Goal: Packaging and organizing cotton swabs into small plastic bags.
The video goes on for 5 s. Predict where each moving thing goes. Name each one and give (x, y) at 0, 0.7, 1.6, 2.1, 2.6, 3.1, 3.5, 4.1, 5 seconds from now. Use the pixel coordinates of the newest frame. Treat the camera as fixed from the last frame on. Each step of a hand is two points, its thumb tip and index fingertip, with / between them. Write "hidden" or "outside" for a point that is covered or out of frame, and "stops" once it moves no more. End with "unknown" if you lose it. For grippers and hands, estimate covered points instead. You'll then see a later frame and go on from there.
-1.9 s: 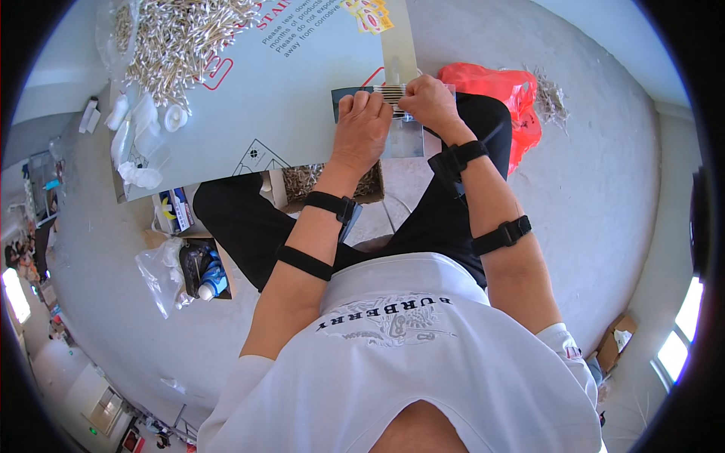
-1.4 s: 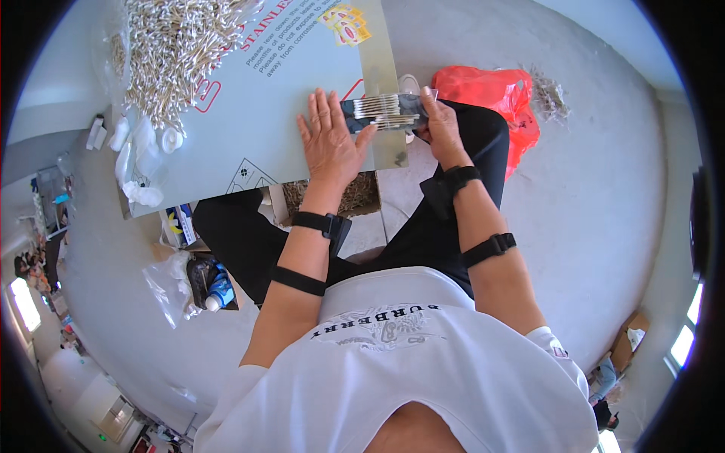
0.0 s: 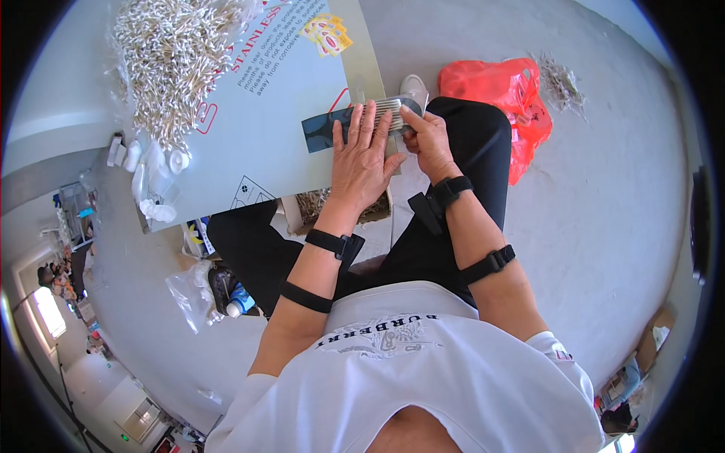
yellow paper label: hidden hidden hidden hidden hidden hidden hidden (320, 33) (351, 121)
left hand: (402, 155)/(389, 111) (401, 140)/(393, 123) (390, 140)/(361, 104) (393, 142)/(350, 107) (382, 148)/(342, 110) (390, 149)/(350, 109) unknown
right hand: (404, 104)/(406, 123) (409, 124)/(408, 124) (419, 95)/(411, 114) (396, 96)/(402, 115) (402, 94)/(396, 113) (400, 96)/(397, 115) (404, 94)/(400, 118) (411, 98)/(400, 126) (402, 97)/(394, 115)

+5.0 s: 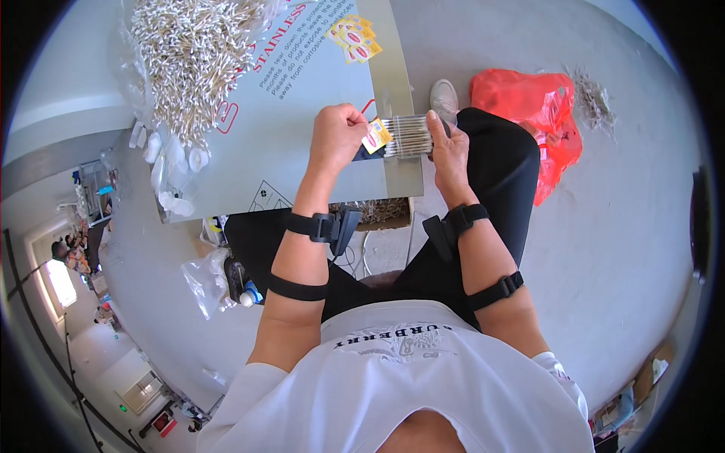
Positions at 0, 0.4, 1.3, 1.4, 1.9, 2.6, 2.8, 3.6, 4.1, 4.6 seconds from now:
yellow paper label: (376, 136) (390, 139) (410, 135) (409, 136) (409, 137) (399, 135) stops
left hand: (365, 124)/(364, 126) (380, 128)/(379, 128) (396, 124)/(393, 115) (396, 127)/(392, 112) (413, 165)/(384, 120) (295, 135)/(272, 119) (234, 120)/(214, 112) (240, 93)/(242, 69) (252, 111)/(249, 89) (287, 127)/(277, 109)
right hand: (431, 111)/(422, 129) (428, 113)/(419, 127) (430, 112)/(420, 126) (431, 111)/(419, 126) (426, 113)/(424, 128) (437, 120)/(442, 112) (356, 150)/(359, 150) (253, 98)/(255, 87) (307, 116)/(301, 105) (325, 119)/(323, 110)

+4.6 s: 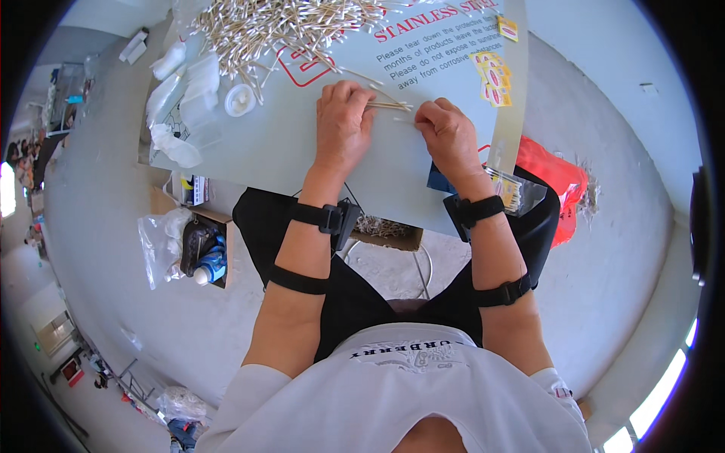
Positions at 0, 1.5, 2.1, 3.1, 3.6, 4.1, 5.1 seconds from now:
bunch of cotton swabs: (387, 106) (398, 118) (407, 124) (405, 126) (410, 140) stops
left hand: (371, 115)/(376, 91) (375, 109)/(376, 107) (384, 122)/(385, 118) (387, 123)/(388, 120) (308, 78)/(307, 54) (308, 67)/(306, 59) (330, 70)/(327, 67)
right hand: (419, 129)/(423, 120) (418, 150)/(421, 134) (419, 143)/(426, 111) (418, 128)/(426, 121) (396, 112)/(409, 103) (343, 64)/(348, 62) (389, 87)/(390, 84)

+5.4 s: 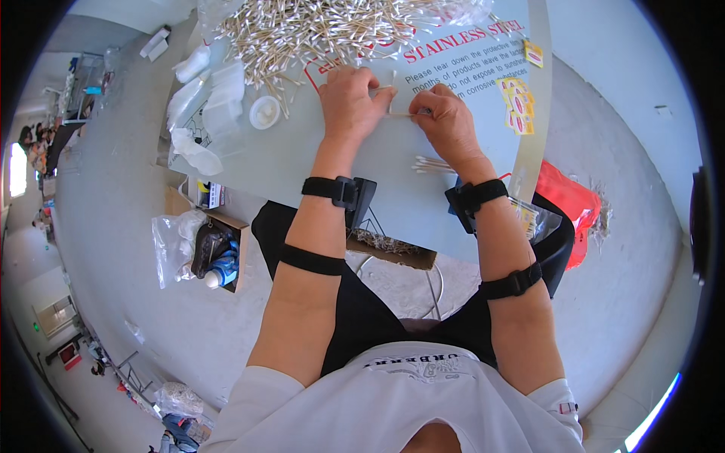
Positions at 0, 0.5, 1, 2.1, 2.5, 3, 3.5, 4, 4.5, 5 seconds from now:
left hand: (385, 93)/(375, 91) (381, 102)/(383, 95) (372, 112)/(371, 106) (375, 112)/(373, 107) (421, 134)/(424, 132) (328, 77)/(341, 59) (327, 79)/(338, 66) (326, 79)/(333, 62) (348, 83)/(349, 75) (432, 122)/(434, 120)
right hand: (418, 117)/(418, 113) (415, 116)/(411, 87) (419, 124)/(414, 105) (415, 128)/(417, 124) (435, 142)/(442, 139) (398, 104)/(400, 91) (354, 77)/(356, 68) (390, 90)/(398, 89) (437, 124)/(439, 126) (465, 144)/(465, 137)

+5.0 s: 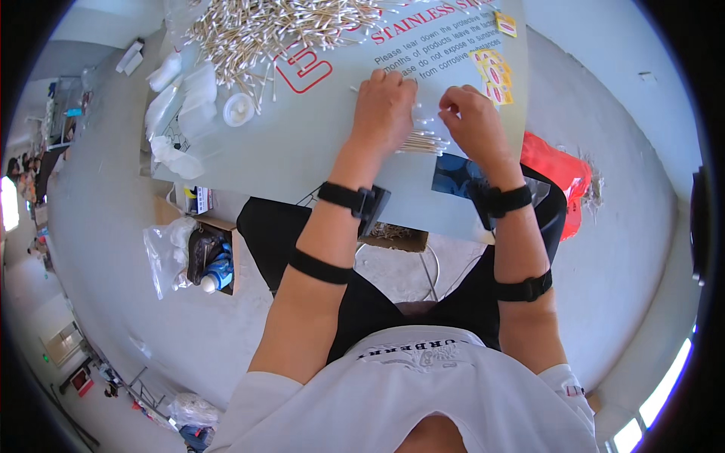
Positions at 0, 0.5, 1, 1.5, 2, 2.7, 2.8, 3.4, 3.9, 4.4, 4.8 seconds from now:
bunch of cotton swabs: (421, 139) (410, 143) (414, 146) (430, 146) (425, 156) (420, 154) (423, 155) (430, 162) (430, 154) stops
left hand: (407, 101)/(408, 99) (365, 138)/(377, 118) (377, 125)/(377, 96) (439, 157)/(435, 120) (435, 182)/(434, 137) (398, 147)/(410, 122) (404, 151)/(418, 124) (429, 150)/(408, 109) (439, 180)/(432, 128) (431, 146)/(414, 107) (431, 190)/(436, 133)
right hand: (443, 120)/(441, 113) (444, 144)/(447, 122) (440, 136)/(441, 118) (487, 147)/(477, 123) (469, 147)/(467, 129) (449, 139)/(447, 139) (446, 139)/(446, 137) (470, 148)/(469, 128) (469, 155)/(471, 142) (468, 142)/(466, 123) (490, 156)/(486, 134)

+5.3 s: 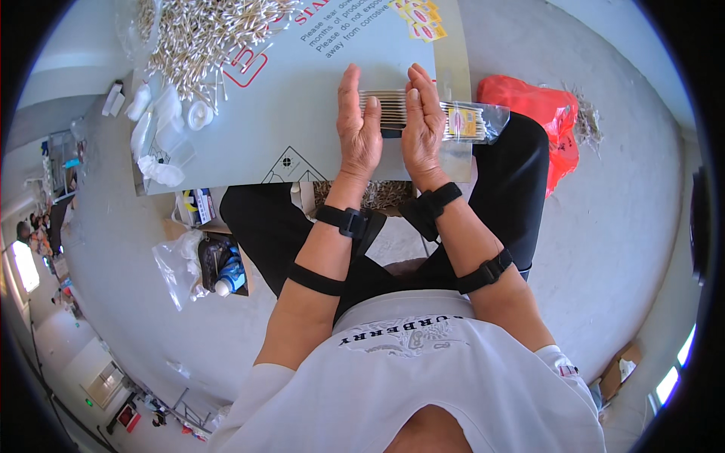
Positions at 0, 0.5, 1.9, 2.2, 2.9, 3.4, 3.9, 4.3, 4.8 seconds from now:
bunch of cotton swabs: (386, 110) (381, 107) (388, 112) (398, 113) (426, 116) (450, 119) (460, 120) stops
left hand: (376, 96)/(354, 67) (407, 161)/(397, 150) unknown
right hand: (412, 90)/(409, 72) (439, 82)/(426, 66) (400, 130)/(392, 98) (451, 124)/(466, 89) (480, 108)/(492, 90) (484, 98)/(473, 103) (501, 103)/(496, 104) (397, 100)/(391, 97) (339, 80)/(335, 63)

